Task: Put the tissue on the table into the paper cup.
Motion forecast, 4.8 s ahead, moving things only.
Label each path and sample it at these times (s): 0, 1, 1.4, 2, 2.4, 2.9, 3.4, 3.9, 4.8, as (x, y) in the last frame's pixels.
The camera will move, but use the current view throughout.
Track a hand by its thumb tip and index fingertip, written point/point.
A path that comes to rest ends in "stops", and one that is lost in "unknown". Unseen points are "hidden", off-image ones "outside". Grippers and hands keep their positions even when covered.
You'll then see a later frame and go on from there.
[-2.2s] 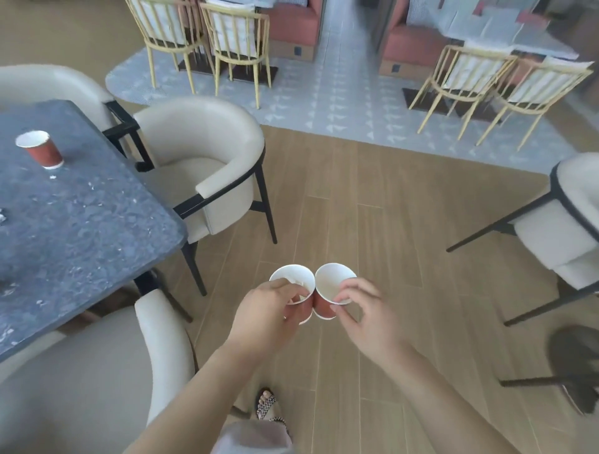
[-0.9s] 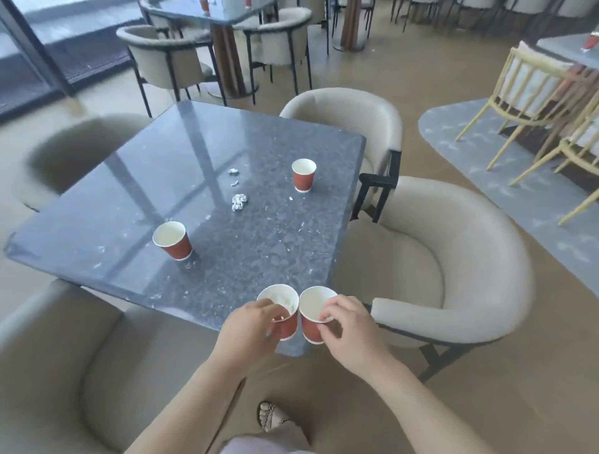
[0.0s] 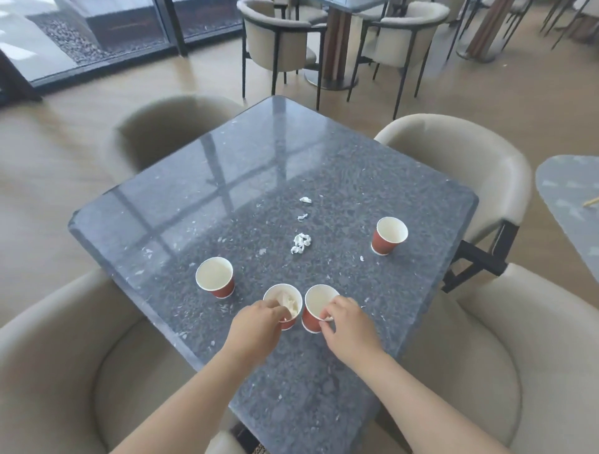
red paper cup with tissues: (284, 304) (289, 286) (289, 286) (289, 286) (289, 286) (289, 286) (289, 286) (289, 286) (317, 258)
red paper cup: (319, 306) (324, 290) (324, 290) (324, 290) (324, 290) (324, 290) (324, 290) (333, 277) (351, 253)
crumpled white tissue: (299, 246) (299, 246) (298, 245) (289, 215) (280, 222) (282, 227) (286, 271) (289, 283) hidden
crumpled white tissue: (304, 240) (304, 240) (304, 238) (309, 215) (312, 208) (307, 225) (319, 271) hidden hidden
small white tissue wad: (306, 199) (306, 199) (306, 199) (306, 199) (305, 198) (297, 227) (317, 268) hidden hidden
left hand: (277, 319)/(288, 315) (284, 252)/(283, 246) (300, 247)/(294, 235) (290, 212)/(291, 207) (282, 218)/(282, 212) (286, 224)/(287, 218) (292, 274)/(292, 257) (269, 288)/(271, 271) (314, 265)/(322, 264)
right hand: (322, 318)/(322, 316) (319, 247)/(319, 244) (306, 244)/(302, 227) (304, 211)/(303, 204) (302, 205)/(306, 206) (301, 222)/(301, 223) (305, 268)/(305, 267) (298, 283)/(294, 269) (359, 260)/(358, 262)

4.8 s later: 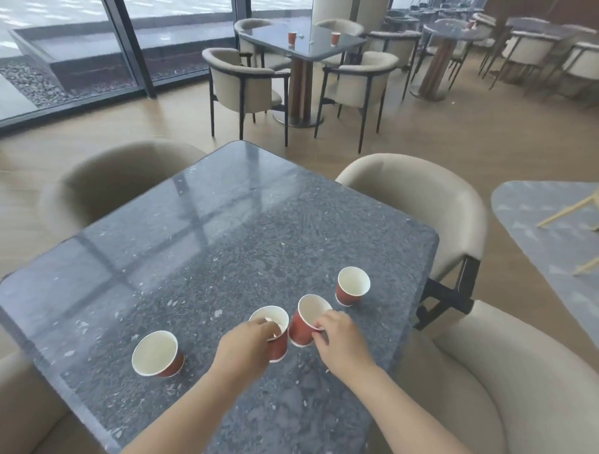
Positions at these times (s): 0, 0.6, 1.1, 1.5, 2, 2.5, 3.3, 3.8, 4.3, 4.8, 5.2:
red paper cup with tissues: (271, 330) (294, 311) (286, 309) (276, 314) (267, 324) stops
red paper cup: (310, 317) (359, 272) (356, 279) (356, 279) (356, 279) (356, 279) (356, 279) (356, 279) (356, 279) (340, 292) (326, 303)
red paper cup: (352, 286) (352, 286) (352, 286) (352, 286) (352, 286) (352, 286) (352, 286) (352, 286) (352, 286) (330, 302) (312, 326)
red paper cup: (158, 355) (158, 355) (158, 355) (158, 355) (158, 355) (158, 355) (233, 285) (351, 253) (360, 274) (340, 284) (315, 306)
tiny white tissue scrap: (326, 311) (326, 311) (326, 311) (326, 313) (283, 309) (275, 330) hidden hidden hidden hidden hidden
left hand: (267, 340)/(277, 336) (295, 317)/(297, 318) (284, 321)/(293, 317) (274, 329)/(282, 326) (265, 339)/(271, 333) (205, 360)/(214, 347) (234, 298)/(247, 285) (350, 267)/(363, 265) (339, 288)/(348, 275) (278, 319)/(280, 309) (271, 341)/(272, 334)
right hand: (316, 329)/(315, 330) (363, 284)/(358, 282) (335, 299)/(330, 296) (325, 315)/(320, 307) (287, 311)/(281, 307) (274, 333)/(263, 329) (309, 316)/(298, 311) (369, 287)/(370, 277) (365, 292)/(367, 277) (339, 299)/(333, 298) (318, 332)/(310, 326)

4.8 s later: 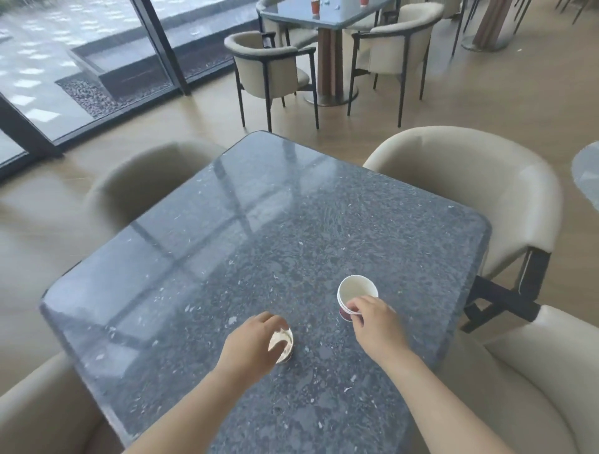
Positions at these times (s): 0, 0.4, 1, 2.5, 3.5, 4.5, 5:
red paper cup with tissues: (282, 344) (272, 342) (263, 348) outside hidden hidden outside
red paper cup: (355, 305) (338, 319) (310, 340) hidden hidden hidden outside
red paper cup: (347, 314) (325, 342) (307, 355) outside hidden hidden outside
red paper cup: (357, 294) (326, 320) (317, 327) hidden hidden hidden outside
left hand: (284, 337)/(288, 323) (278, 360)/(281, 350) (258, 358)/(265, 350) unknown
right hand: (356, 312)/(348, 310) (330, 351)/(321, 344) (314, 350)/(309, 339) unknown

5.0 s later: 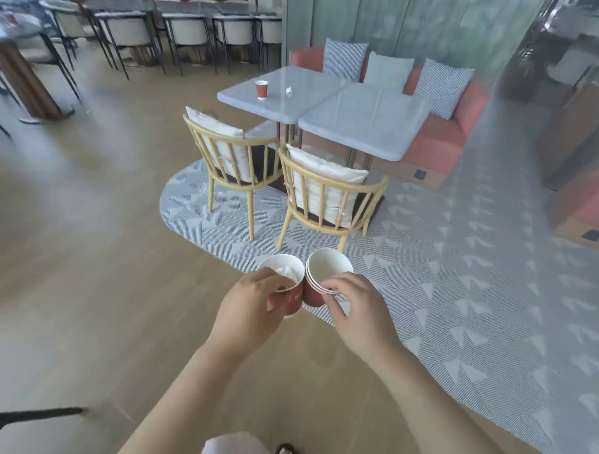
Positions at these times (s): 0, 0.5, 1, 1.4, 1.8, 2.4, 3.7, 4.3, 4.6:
red paper cup with tissues: (285, 280) (219, 184) (176, 140) (168, 99) (142, 84) (127, 60) (203, 42) (234, 55) (249, 58)
red paper cup: (318, 286) (237, 178) (193, 134) (183, 100) (157, 84) (137, 60) hidden hidden hidden
red paper cup: (314, 295) (237, 185) (192, 139) (182, 103) (158, 88) (137, 63) (199, 43) (224, 52) (236, 56)
red paper cup: (328, 268) (244, 168) (199, 129) (188, 96) (161, 81) (142, 58) (209, 44) (233, 56) (245, 60)
left hand: (288, 295)/(295, 289) (215, 186)/(220, 181) (173, 138)/(177, 134) (167, 96)/(170, 95) (142, 82)/(144, 80) (126, 56)/(128, 56) (196, 38)/(198, 36) (227, 48)/(229, 48) (242, 52)/(242, 52)
right hand: (327, 297)/(323, 288) (248, 183)/(243, 177) (200, 138)/(196, 132) (187, 104)/(185, 100) (163, 84)/(159, 83) (141, 62)/(139, 60) (201, 45)/(203, 43) (224, 55)/(226, 53) (237, 59)/(239, 56)

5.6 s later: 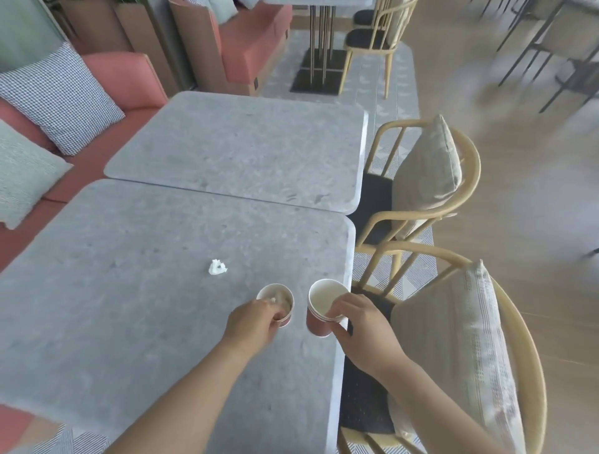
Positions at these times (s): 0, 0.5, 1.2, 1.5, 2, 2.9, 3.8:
red paper cup with tissues: (276, 301) (218, 304) (199, 305) (199, 305) (199, 305) (207, 309) (253, 338)
red paper cup: (319, 323) (254, 328) (224, 319) hidden hidden hidden (239, 398)
red paper cup: (328, 299) (262, 311) (240, 303) (240, 303) (240, 303) (231, 302) (273, 370)
red paper cup: (282, 320) (224, 325) hidden hidden hidden hidden (235, 369)
left hand: (275, 317)/(281, 314) (208, 321)/(215, 319) (194, 278)/(197, 277) (207, 271)/(216, 261) (208, 273)/(218, 273) (196, 303)/(209, 299) (223, 360)/(241, 355)
right hand: (331, 320)/(332, 315) (257, 329)/(258, 328) (246, 297)/(245, 284) (247, 301)/(249, 287) (252, 305)/(255, 294) (224, 318)/(229, 299) (262, 395)/(255, 378)

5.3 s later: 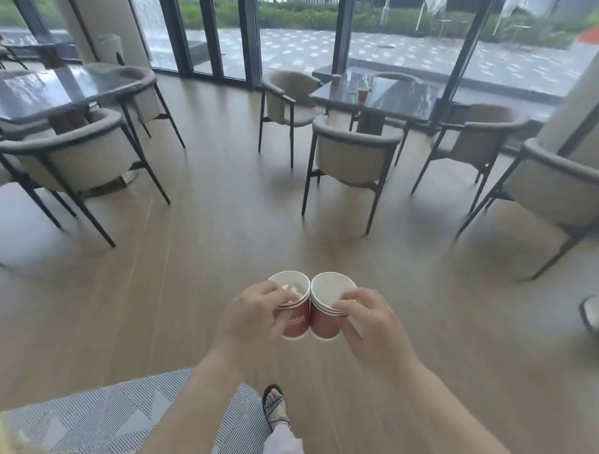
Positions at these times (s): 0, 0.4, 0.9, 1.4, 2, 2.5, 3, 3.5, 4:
red paper cup with tissues: (290, 291) (224, 178) (182, 131) (252, 110) (272, 95) (276, 78) (298, 68) (324, 74) (340, 79)
red paper cup: (326, 323) (254, 196) (209, 142) (266, 118) (281, 100) (282, 81) (303, 68) (326, 72) (338, 76)
red paper cup: (332, 291) (257, 173) (210, 125) (270, 109) (286, 94) (287, 77) (308, 66) (332, 72) (344, 77)
red paper cup: (296, 321) (228, 192) (189, 139) (254, 112) (272, 94) (274, 75) (297, 65) (321, 68) (335, 73)
left hand: (289, 312)/(299, 302) (221, 189)/(230, 180) (184, 133)/(190, 126) (252, 108)/(257, 102) (270, 92)/(274, 88) (273, 74)/(276, 71) (296, 64)/(298, 62) (322, 67)/(323, 66) (335, 72)/(337, 73)
right hand: (345, 321)/(336, 309) (267, 192)/(258, 182) (220, 140)/(211, 133) (274, 119)/(269, 111) (289, 100)/(285, 95) (287, 81)/(285, 77) (307, 69)/(305, 66) (327, 73)/(329, 72) (339, 77)/(340, 76)

